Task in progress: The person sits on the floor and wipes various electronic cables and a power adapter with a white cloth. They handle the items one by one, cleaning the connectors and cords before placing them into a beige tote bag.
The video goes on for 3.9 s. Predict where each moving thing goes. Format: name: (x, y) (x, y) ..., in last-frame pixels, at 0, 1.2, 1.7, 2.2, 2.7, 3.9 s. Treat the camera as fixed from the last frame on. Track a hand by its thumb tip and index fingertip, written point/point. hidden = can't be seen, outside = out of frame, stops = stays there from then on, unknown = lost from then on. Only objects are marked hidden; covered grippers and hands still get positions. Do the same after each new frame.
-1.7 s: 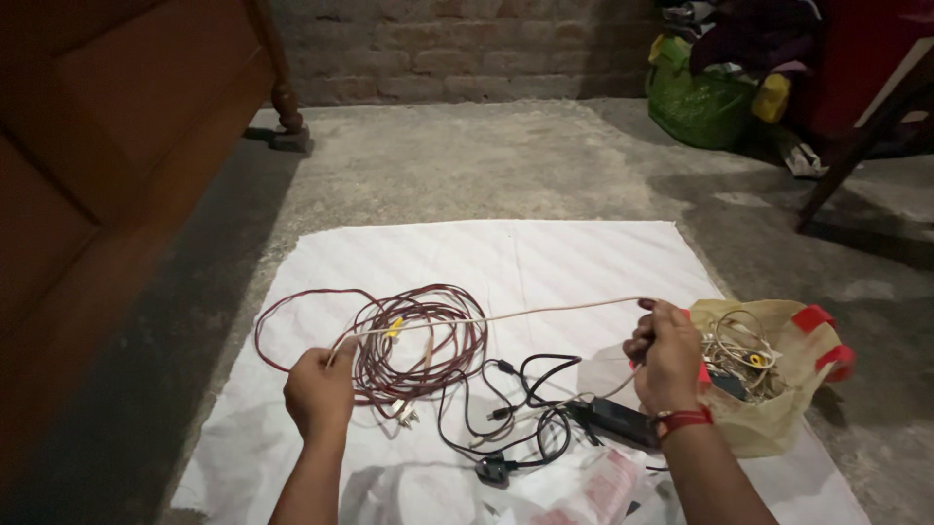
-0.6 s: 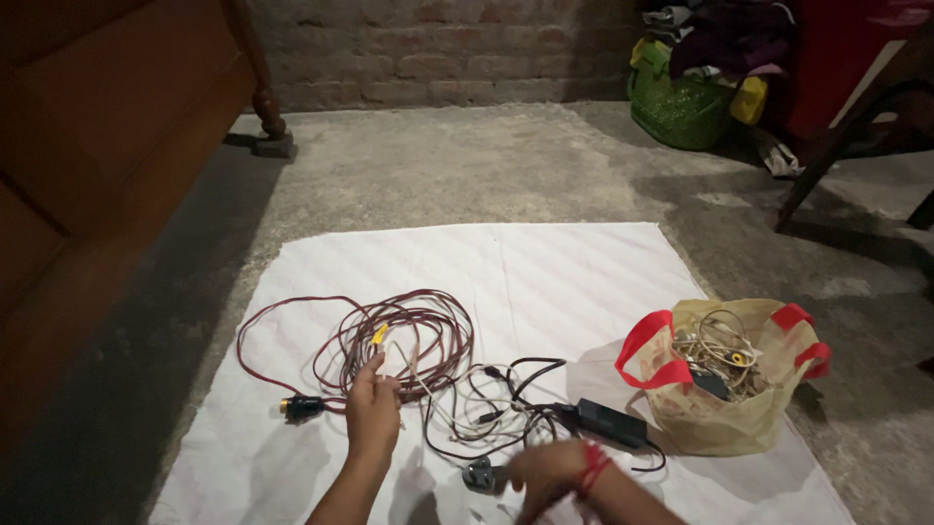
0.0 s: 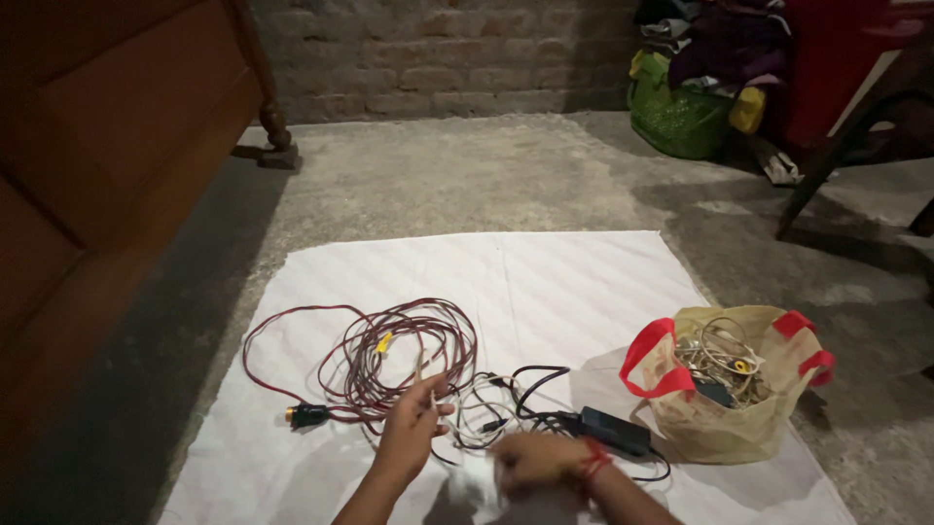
white cable: (455, 405) (458, 409) (464, 440) (481, 380) (445, 387) (423, 372)
white cloth with pink stains: (479, 489) (494, 427) (474, 393) (459, 411) (495, 406) (494, 404)
left hand: (435, 408)/(442, 377) (454, 434)/(453, 400) (452, 417)/(450, 377) (468, 416)/(460, 380) (423, 387)/(418, 363) (374, 370)/(378, 359)
right hand: (506, 482)/(500, 473) (492, 406)/(488, 411) (495, 412)/(488, 348) (480, 431)/(456, 398) (512, 406)/(495, 389) (515, 401)/(503, 388)

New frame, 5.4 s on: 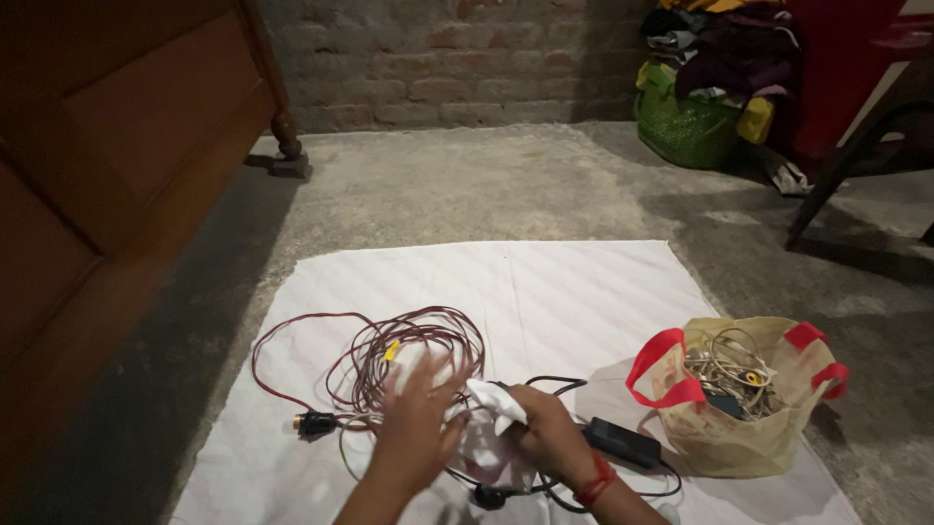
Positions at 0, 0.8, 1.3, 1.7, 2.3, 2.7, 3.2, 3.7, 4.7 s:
white cable: (461, 408) (366, 372) (473, 323) (359, 487) (434, 374) (444, 388) (400, 462) (410, 446) (468, 437)
white cloth with pink stains: (496, 426) (539, 425) (569, 397) (523, 455) (493, 423) (486, 378) (484, 370) stops
left hand: (465, 403)/(451, 367) (207, 369)/(230, 362) (275, 363)/(231, 353) (482, 428)/(491, 380) (421, 388)/(435, 384) (491, 439)/(482, 415) (498, 468)/(510, 408) (484, 424)/(492, 439) (461, 410)/(473, 411)
right hand: (509, 423)/(496, 407) (555, 409)/(539, 393) (583, 374)/(578, 361) (540, 429)/(514, 413) (510, 432)/(514, 375) (514, 396)/(495, 401) (502, 463)/(495, 446) (513, 399)/(506, 425) (492, 453)/(474, 429)

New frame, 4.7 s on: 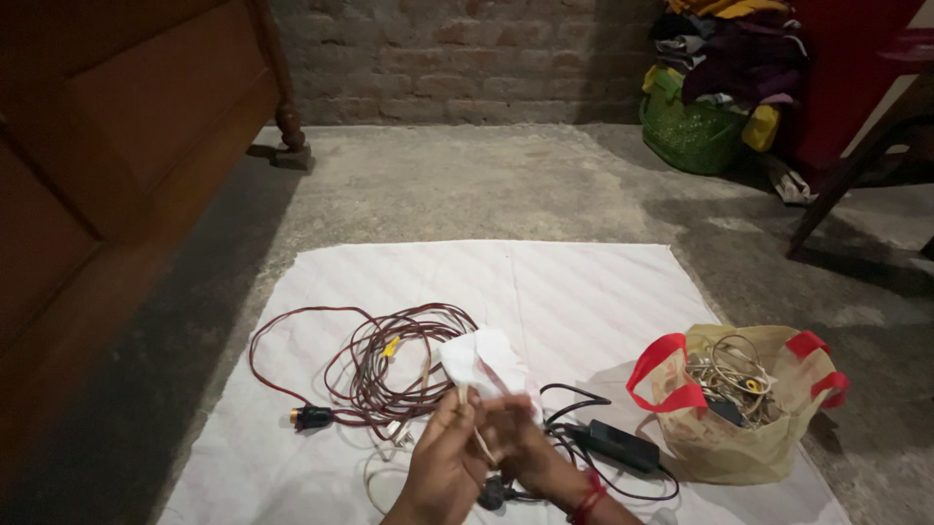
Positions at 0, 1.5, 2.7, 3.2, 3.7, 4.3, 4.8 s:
white cable: (470, 430) (486, 420) (496, 448) (497, 434) (498, 421) (596, 359) (771, 357)
left hand: (464, 403)/(477, 404) (468, 404)/(490, 405) (474, 399)/(476, 425) (464, 392)/(460, 411) (473, 406)/(471, 395) (512, 451)/(505, 389) (510, 458)/(515, 400)
right hand: (494, 448)/(476, 423) (493, 417)/(482, 420) (487, 425)/(471, 409) (482, 434)/(462, 410) (505, 410)/(491, 391) (596, 356)/(591, 335) (777, 346)/(772, 330)

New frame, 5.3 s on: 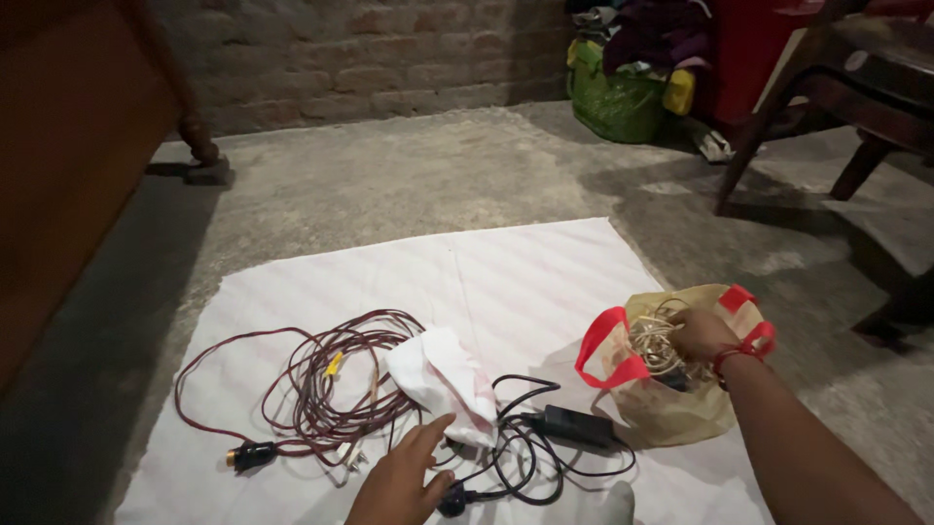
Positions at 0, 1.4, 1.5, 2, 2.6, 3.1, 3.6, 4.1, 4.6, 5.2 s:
white cable: (657, 335) (611, 383) stops
white cloth with pink stains: (445, 382) (445, 382) (445, 382) (445, 382) (421, 395) (488, 346) outside outside stops
thin black cable: hidden hidden hidden hidden (411, 437) (435, 435) (431, 427) (421, 440) (436, 434) (457, 363)
left hand: (450, 481)/(453, 412) (455, 485)/(455, 420) (457, 485)/(455, 418) (458, 486)/(459, 432) (438, 503)/(435, 484) (378, 472)/(380, 468) (390, 469)/(389, 458) (429, 518)/(434, 494) (451, 466)/(451, 459) (359, 405)/(357, 390)
right hand: (674, 337)/(671, 323) (590, 344)/(593, 325) (592, 357)/(591, 330) (529, 434)/(528, 427) (479, 453)/(471, 415) (563, 324)/(566, 327) (509, 516)/(475, 475) outside (475, 467)/(471, 437) (575, 335)/(565, 334)

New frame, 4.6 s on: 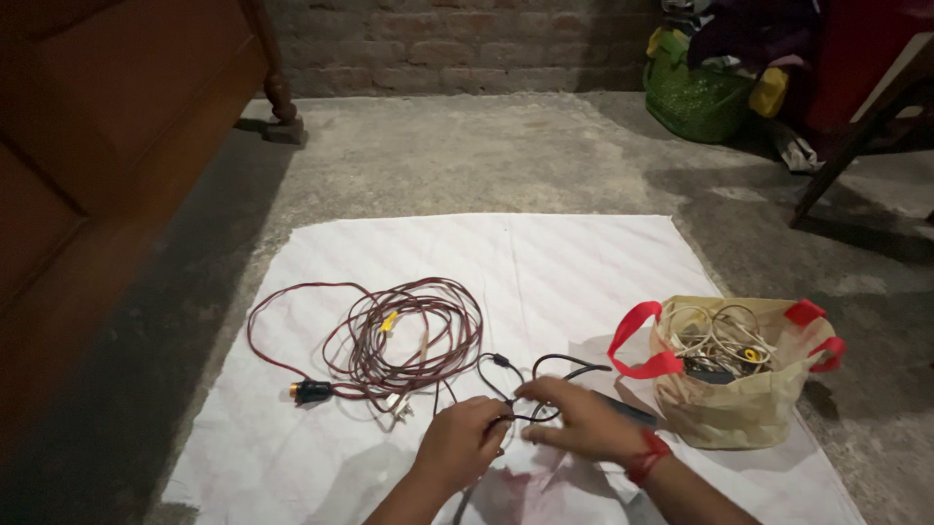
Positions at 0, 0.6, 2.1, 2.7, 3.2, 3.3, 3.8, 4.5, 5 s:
white cloth with pink stains: (540, 493) (540, 493) (540, 493) (540, 493) (540, 493) (540, 493) (534, 485) (528, 419) (478, 389)
thin black cable: (493, 394) (520, 333) (545, 400) (524, 388) (447, 383) (448, 370) (484, 384) (484, 380) (506, 350)
left hand: (503, 426)/(504, 420) (427, 357)/(426, 344) (522, 505)/(534, 447) (548, 478)/(549, 462) (421, 355)/(424, 361) (402, 355)/(406, 345) (450, 403)/(462, 399) (518, 440)/(494, 380) (493, 390)/(484, 371)
right hand: (526, 431)/(523, 404) (636, 321)/(625, 319) (547, 374)/(541, 380) (533, 378)/(512, 376) (567, 403)/(556, 350) (567, 394)/(567, 386) (571, 473)/(565, 445) (547, 383)/(537, 366) (495, 436)/(495, 361)

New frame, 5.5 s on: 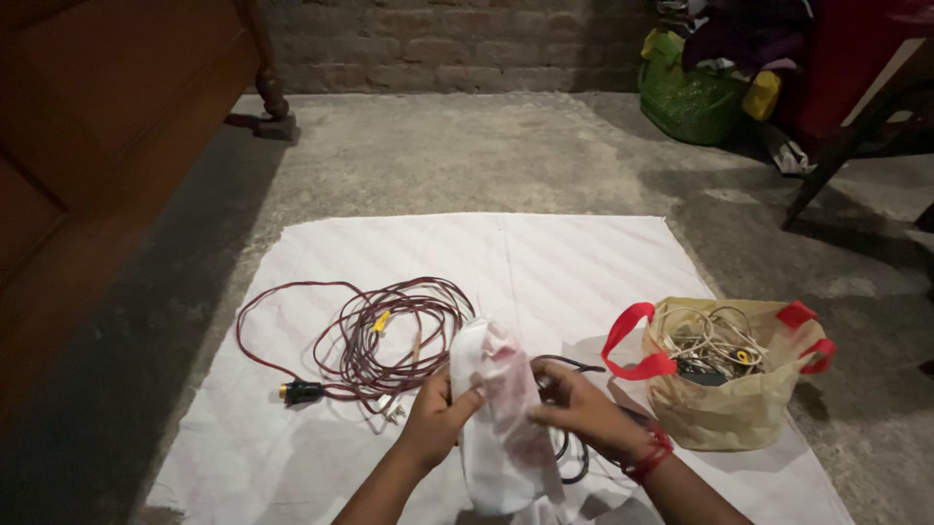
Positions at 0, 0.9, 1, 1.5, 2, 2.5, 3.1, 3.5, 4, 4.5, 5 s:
white cloth with pink stains: (499, 413) (531, 446) (527, 450) (510, 413) (500, 402) (526, 399) (524, 409) (524, 401) (511, 410) (561, 373) (507, 410)
thin black cable: (452, 437) (462, 447) (460, 469) (454, 468) (454, 461) (450, 455) (464, 465) (467, 460) (457, 445) (467, 402) (465, 404)
left hand: (482, 396)/(490, 377) (471, 394)/(493, 375) (490, 401)/(507, 392) (485, 386)/(492, 400) (454, 375)/(454, 370) (495, 395)/(479, 374) (496, 409)/(497, 400) (498, 401)/(500, 373) (478, 397)/(488, 374) (462, 382)/(459, 344) (465, 377)/(460, 343)
right hand: (530, 411)/(519, 374) (555, 406)/(556, 418) (560, 415)/(552, 428) (538, 374)/(525, 386) (531, 400)/(515, 366) (564, 378)/(557, 366) (553, 368)/(548, 339) (545, 392)/(530, 370) (548, 408)/(516, 385) (594, 344)/(569, 353) (552, 417)/(514, 384)

